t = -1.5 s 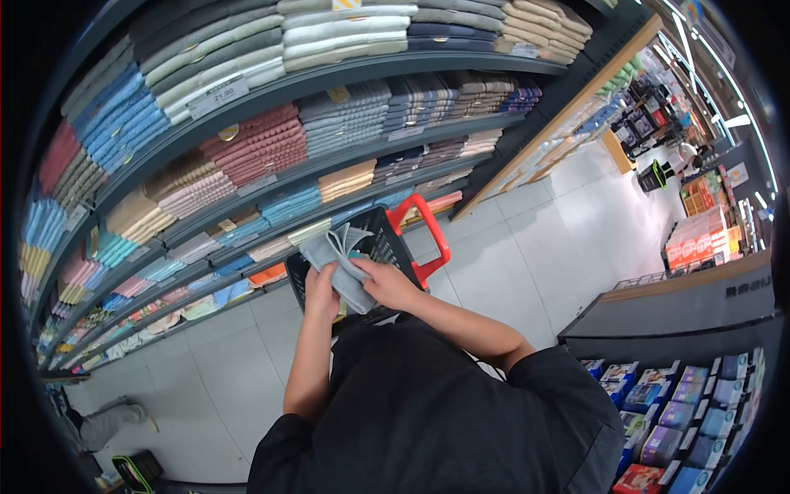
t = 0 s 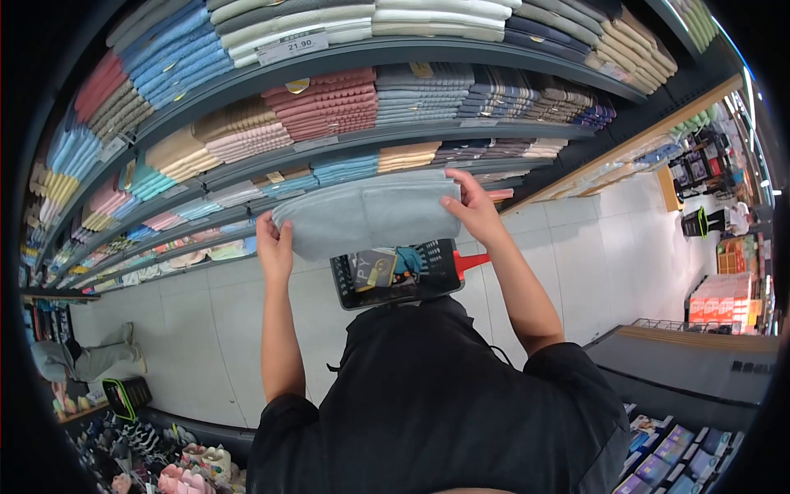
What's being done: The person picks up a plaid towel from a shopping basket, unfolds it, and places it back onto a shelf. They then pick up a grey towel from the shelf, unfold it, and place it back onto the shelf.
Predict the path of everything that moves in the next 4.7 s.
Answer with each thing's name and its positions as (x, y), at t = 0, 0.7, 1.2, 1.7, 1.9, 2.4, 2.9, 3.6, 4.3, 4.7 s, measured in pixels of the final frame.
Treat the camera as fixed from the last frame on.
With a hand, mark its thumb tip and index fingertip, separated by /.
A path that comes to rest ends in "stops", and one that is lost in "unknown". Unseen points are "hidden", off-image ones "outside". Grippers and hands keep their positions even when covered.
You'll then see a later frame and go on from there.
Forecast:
grey towel: (367, 215) (408, 240) (385, 259) (408, 237) (407, 244) (392, 245) (396, 263) (396, 253) (393, 259) (387, 233)
left hand: (287, 220)/(278, 212) (387, 229)/(383, 209) (396, 235)/(396, 230) (392, 218)/(387, 213) (395, 225)/(392, 219) (393, 224)/(394, 221) (392, 230)/(396, 230) (394, 225)/(389, 221) (399, 233)/(394, 224) (363, 217)/(361, 211)
right hand: (443, 201)/(443, 176) (426, 239)/(416, 231) (428, 236)/(419, 226) (416, 227)/(409, 215) (417, 220)/(413, 209) (407, 220)/(405, 208) (409, 229)/(408, 217) (408, 235)/(408, 224) (408, 228)/(411, 215) (417, 232)/(420, 214)

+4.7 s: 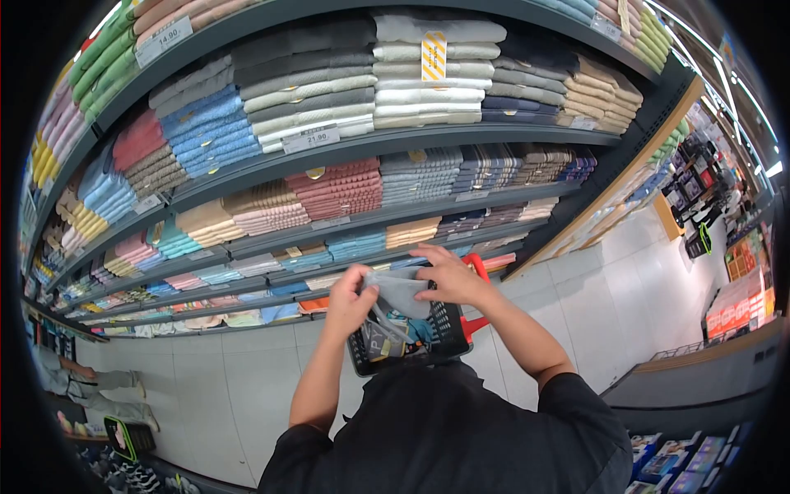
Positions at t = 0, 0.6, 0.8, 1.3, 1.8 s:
grey towel: (395, 298) (399, 260) (396, 261) (351, 271) (367, 270)
left hand: (375, 284)/(373, 279) (353, 261)/(354, 247) (346, 250)/(348, 240) (334, 229)/(352, 214) (351, 249)/(372, 237)
right hand: (421, 296)/(423, 280) (438, 242)/(443, 230) (440, 245)/(444, 232) (399, 265)/(403, 205) (399, 260)/(387, 255)

